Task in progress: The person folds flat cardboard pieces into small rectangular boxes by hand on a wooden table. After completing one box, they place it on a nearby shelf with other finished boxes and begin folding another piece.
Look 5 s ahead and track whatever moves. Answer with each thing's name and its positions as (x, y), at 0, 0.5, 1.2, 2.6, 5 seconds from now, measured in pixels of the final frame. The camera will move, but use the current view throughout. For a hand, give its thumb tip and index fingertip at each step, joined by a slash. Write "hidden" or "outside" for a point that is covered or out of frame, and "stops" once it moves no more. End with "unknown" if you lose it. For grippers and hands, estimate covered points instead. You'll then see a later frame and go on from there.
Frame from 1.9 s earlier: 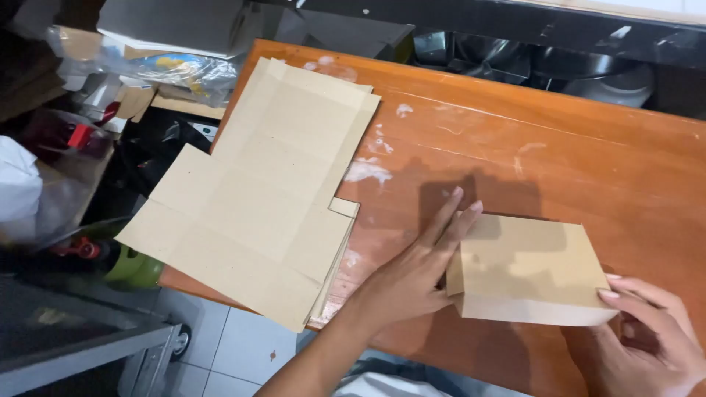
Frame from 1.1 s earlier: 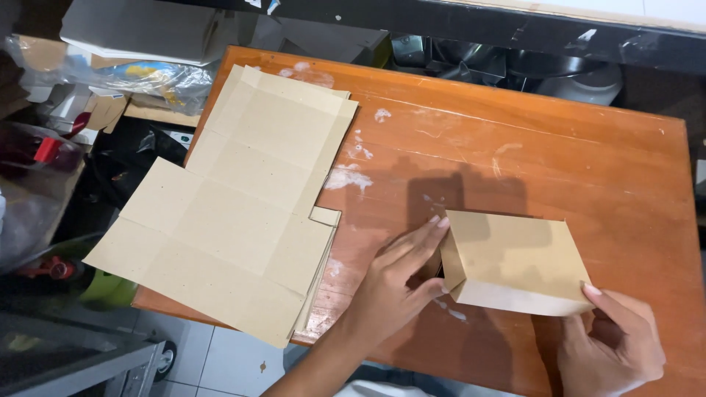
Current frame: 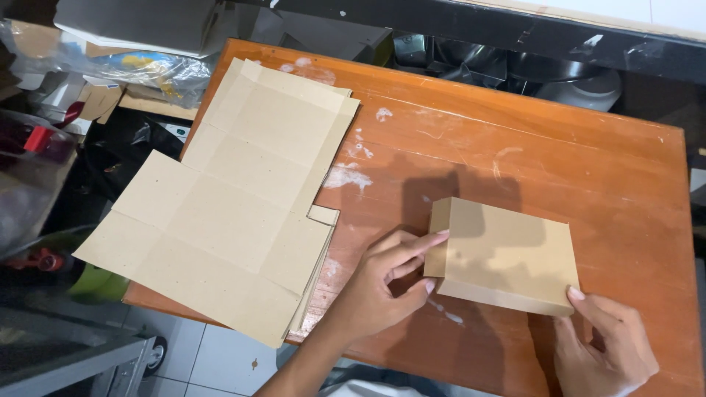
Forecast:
folded brown cardboard box: (505, 256) (504, 256) (513, 253) (517, 242) outside
left hand: (428, 282)/(447, 235) (449, 294)/(447, 238) (455, 281)/(446, 247) (490, 303)/(468, 177) unknown
right hand: (569, 299)/(577, 294) (562, 297)/(572, 294) (550, 314)/(560, 298) (549, 318)/(585, 189) outside

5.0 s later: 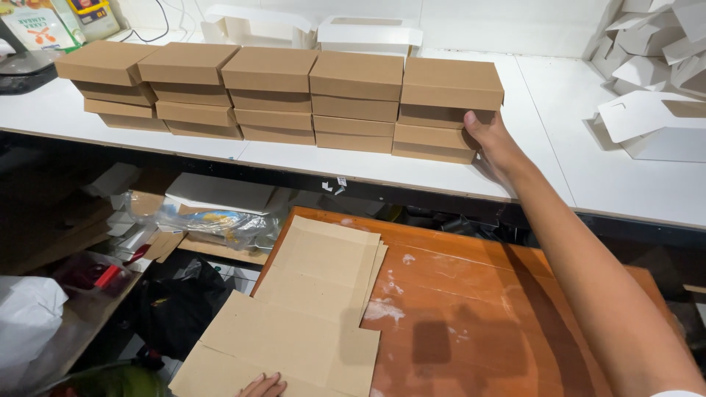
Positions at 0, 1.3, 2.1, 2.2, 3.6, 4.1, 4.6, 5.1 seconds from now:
flat T-shaped cardboard sheet: (303, 314) (321, 348) outside outside (510, 381) (510, 374) (509, 369) (512, 374)
right hand: (468, 114)/(470, 87) outside outside outside outside outside/(522, 388) outside/(545, 382) outside/(550, 395)

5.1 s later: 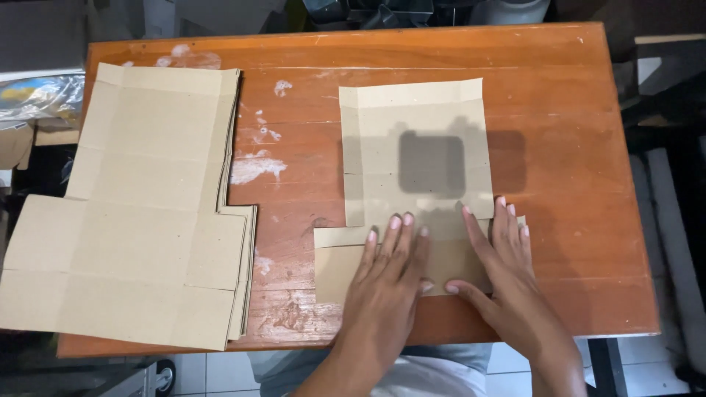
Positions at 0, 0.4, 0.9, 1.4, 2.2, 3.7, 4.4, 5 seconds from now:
flat T-shaped cardboard sheet: (418, 203) (421, 208) (420, 209) (425, 205) (428, 197) (404, 226) (416, 215) (418, 211)
left hand: (421, 280)/(426, 231) (400, 288)/(403, 242) (400, 290)/(401, 244) (419, 284)/(408, 240) (405, 281)/(392, 211) (277, 290)/(346, 243) (386, 273)/(316, 224) (382, 265)/(397, 238)
right hand: (449, 279)/(465, 210) (454, 285)/(465, 213) (450, 293)/(473, 199) (450, 294)/(449, 188) (454, 290)/(451, 191) (477, 221)/(471, 219) (415, 256)/(403, 203) (399, 285)/(385, 202)

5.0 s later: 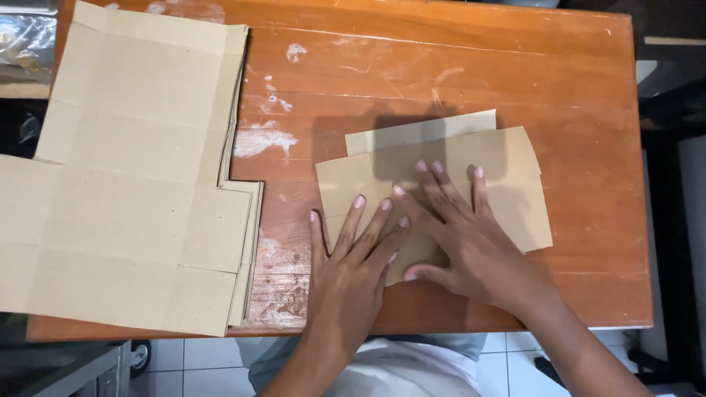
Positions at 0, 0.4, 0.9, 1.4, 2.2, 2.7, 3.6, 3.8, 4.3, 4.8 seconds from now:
flat T-shaped cardboard sheet: (432, 198) (429, 197) (428, 198) (434, 203) (467, 217) (432, 225) (423, 215) (431, 207) stops
left hand: (390, 253)/(409, 226) (391, 250)/(408, 221) (386, 250)/(406, 222) (408, 274)/(415, 228) (455, 361)/(472, 327) (374, 179)/(400, 133) (374, 125)/(387, 83) (377, 124)/(386, 96) (382, 121)/(388, 95) (454, 123)/(442, 71)
right hand: (404, 274)/(399, 187) (449, 264)/(446, 165) (474, 264)/(478, 153) (498, 225)/(499, 152) (476, 177)/(469, 178) (445, 346)/(426, 333) (429, 202)/(426, 162) (411, 136)/(407, 69) (450, 101)/(454, 70) (461, 100)/(458, 70)

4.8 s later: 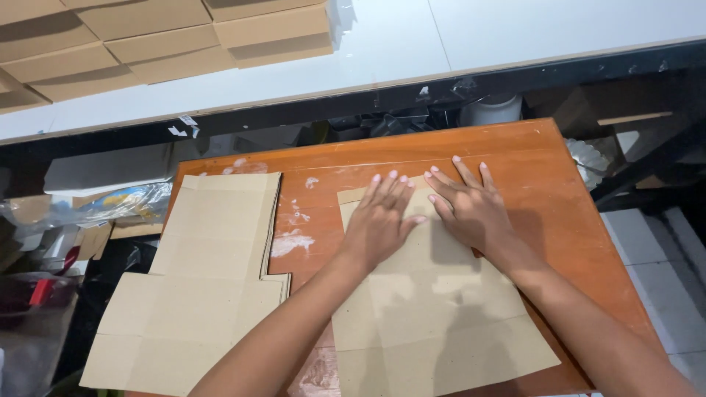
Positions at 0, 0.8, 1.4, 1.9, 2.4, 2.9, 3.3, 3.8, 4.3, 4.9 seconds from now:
flat T-shaped cardboard sheet: (425, 278) (435, 278) (437, 307) (433, 306) (433, 306) (433, 311) (434, 313) (433, 320) (431, 324) (422, 303)
left hand: (423, 216)/(410, 183) (437, 353)/(426, 299) (432, 342)/(417, 294) (419, 325)/(397, 276) (405, 313)/(398, 275) (448, 311)/(428, 259) (401, 286)/(390, 243) outside/(431, 361) outside/(397, 373) outside/(391, 377)
right hand: (430, 199)/(427, 179) (430, 197)/(426, 176) (473, 246)/(449, 240) (437, 292)/(448, 275) (410, 283)/(403, 238) (457, 270)/(455, 227) (451, 265)/(453, 227) (488, 245)/(487, 202) (460, 322)/(474, 218) (435, 236)/(428, 202)

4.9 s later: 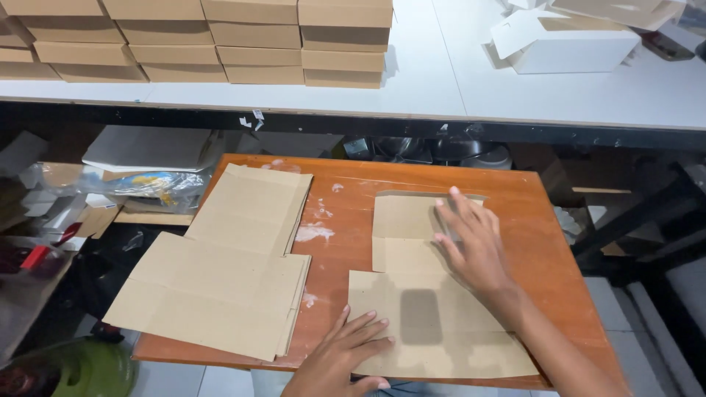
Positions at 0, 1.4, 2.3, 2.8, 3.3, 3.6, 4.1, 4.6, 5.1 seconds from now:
flat T-shaped cardboard sheet: (428, 281) (425, 241) (431, 237) (432, 237) (434, 238) (441, 235) (438, 236) (432, 239) (420, 239)
left hand: (390, 383)/(393, 344) (419, 344)/(413, 304) (395, 311)/(402, 307) (410, 323)/(406, 298) (442, 359)/(419, 303) (441, 342)/(418, 288) (435, 351)/(417, 300) (387, 364)/(398, 344) (416, 318)/(402, 278)
right hand: (443, 232)/(442, 202) (442, 283)/(438, 244) (412, 333)/(409, 270) (417, 313)/(410, 271) (427, 296)/(415, 264) (429, 296)/(417, 262) (429, 302)/(416, 265) (428, 306)/(412, 268) (424, 281)/(411, 266)

